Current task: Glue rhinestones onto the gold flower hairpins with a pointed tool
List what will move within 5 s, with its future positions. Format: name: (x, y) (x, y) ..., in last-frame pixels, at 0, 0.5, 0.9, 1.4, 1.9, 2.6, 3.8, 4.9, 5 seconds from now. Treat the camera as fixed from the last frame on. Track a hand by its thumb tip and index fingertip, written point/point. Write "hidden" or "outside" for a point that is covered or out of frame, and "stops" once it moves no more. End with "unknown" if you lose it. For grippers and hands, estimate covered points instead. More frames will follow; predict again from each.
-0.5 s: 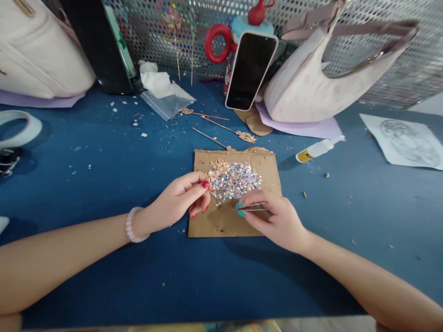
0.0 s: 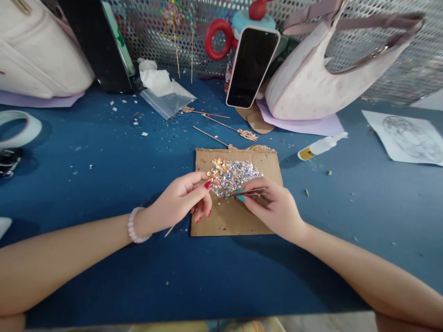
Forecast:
gold flower hairpin: (212, 175) (211, 175) (209, 177) (208, 178) (208, 178) (207, 180) stops
metal tweezers: (248, 193) (246, 200) (251, 199) (273, 174) (266, 182) (285, 180) (292, 166) (293, 163) (300, 172)
right hand: (243, 198)/(242, 196) (240, 199)/(238, 200) (245, 201)/(243, 201) (268, 184)/(268, 167) (260, 183)/(257, 177) (268, 181)/(262, 181) (286, 167)/(271, 162) (286, 163)/(274, 162) (288, 170)/(269, 167)

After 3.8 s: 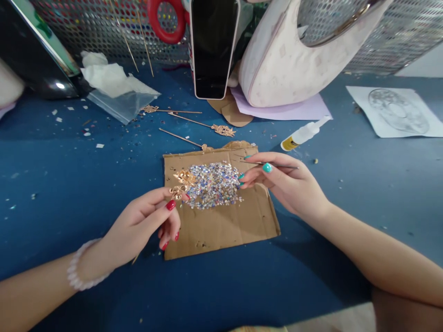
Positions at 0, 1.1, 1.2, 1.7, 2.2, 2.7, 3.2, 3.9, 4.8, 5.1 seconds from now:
gold flower hairpin: (176, 192) (177, 193) (176, 193) (178, 193) (178, 194) (178, 194) (178, 195) (179, 195) (182, 200) (182, 200)
metal tweezers: (269, 165) (272, 159) (278, 170) (273, 189) (271, 190) (267, 194) (268, 194) (267, 197) stops
left hand: (175, 200)/(185, 200) (176, 201)/(184, 204) (176, 201)/(183, 204) (176, 203)/(185, 204) (176, 203)/(182, 212) (175, 204)/(186, 205) (176, 205)/(185, 208) (177, 205)/(188, 206) (179, 210)/(178, 226) (178, 210)/(182, 224)
right hand: (261, 167)/(246, 162) (264, 159)/(252, 160) (265, 169)/(246, 166) (268, 191)/(260, 197) (251, 195)/(255, 196) (247, 199)/(252, 201) (247, 199)/(252, 200) (245, 202)/(251, 203) stops

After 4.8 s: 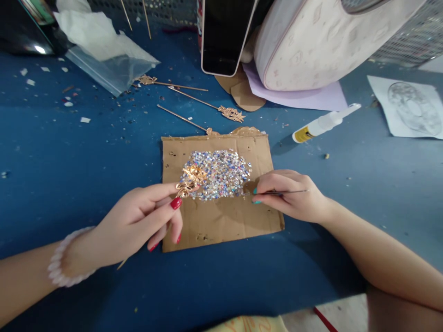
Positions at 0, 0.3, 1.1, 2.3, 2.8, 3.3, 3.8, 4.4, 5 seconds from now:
metal tweezers: (277, 193) (276, 194) (277, 189) (254, 169) (244, 162) (247, 164) (251, 167) (246, 165) (244, 165)
left hand: (179, 200)/(178, 217) (178, 200)/(183, 215) (180, 197)/(191, 180) (180, 198)/(187, 175) (185, 199)/(191, 178) (184, 199)/(191, 178) (184, 200)/(193, 178) stops
right hand: (252, 197)/(258, 197) (254, 198)/(258, 199) (250, 193)/(252, 191) (235, 171)/(233, 174) (228, 165)/(225, 167) (230, 165)/(227, 170) (233, 169)/(228, 176) (229, 166)/(226, 172) (227, 169)/(225, 173)

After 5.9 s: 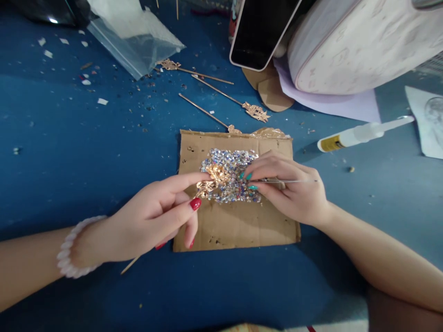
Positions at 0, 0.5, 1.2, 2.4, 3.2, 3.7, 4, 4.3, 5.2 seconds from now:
metal tweezers: (277, 181) (273, 214) (269, 209) (269, 221) (271, 217) (273, 211) (274, 211) (275, 225) (267, 250)
left hand: (200, 200)/(209, 177) (199, 201)/(210, 178) (202, 202)/(211, 176) (202, 202)/(211, 176) (202, 202)/(210, 179) (199, 202)/(212, 180) (199, 202)/(211, 180) (201, 204)/(216, 181) (201, 205)/(217, 182)
right hand: (251, 181)/(249, 185) (245, 217)/(243, 215) (244, 210)/(244, 213) (244, 214)/(239, 219) (244, 211)/(243, 216) (247, 215)/(245, 213) (247, 213)/(247, 215) (254, 216)/(248, 221) (250, 227)/(249, 231)

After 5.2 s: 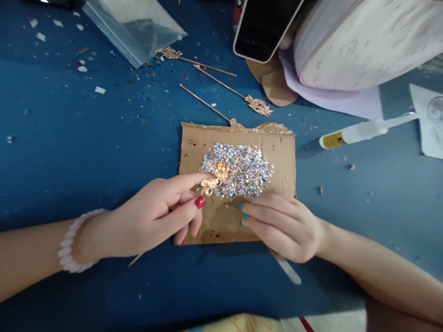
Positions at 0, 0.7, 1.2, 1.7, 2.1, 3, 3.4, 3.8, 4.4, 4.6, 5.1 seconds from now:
metal tweezers: (267, 244) (273, 211) (275, 222) (278, 215) (277, 219) (279, 235) (277, 222) (278, 226) (276, 239) (272, 243) (278, 237)
right hand: (250, 222)/(249, 226) (250, 207)/(249, 213) (249, 213)/(247, 216) (253, 208)/(250, 214) (252, 210)/(251, 214) (250, 214)/(249, 218) (250, 212)/(250, 214) (250, 212)/(249, 217) (248, 215)/(247, 222) stops

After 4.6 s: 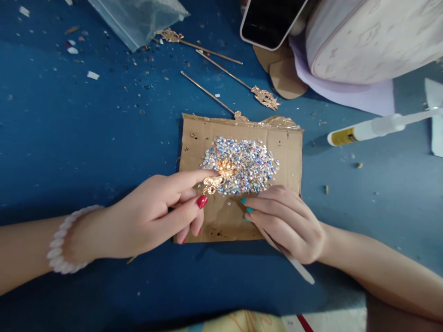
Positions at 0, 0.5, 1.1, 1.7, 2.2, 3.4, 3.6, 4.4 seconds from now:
metal tweezers: (276, 243) (283, 238) (283, 229) (282, 238) (283, 230) (270, 244) (277, 240) (266, 226)
right hand: (251, 216)/(252, 223) (253, 213)/(251, 220) (255, 212)/(252, 218) (251, 212)/(254, 218) (252, 211)/(251, 215) (249, 214)/(249, 226) (250, 215)/(246, 220) (241, 214)/(239, 216)

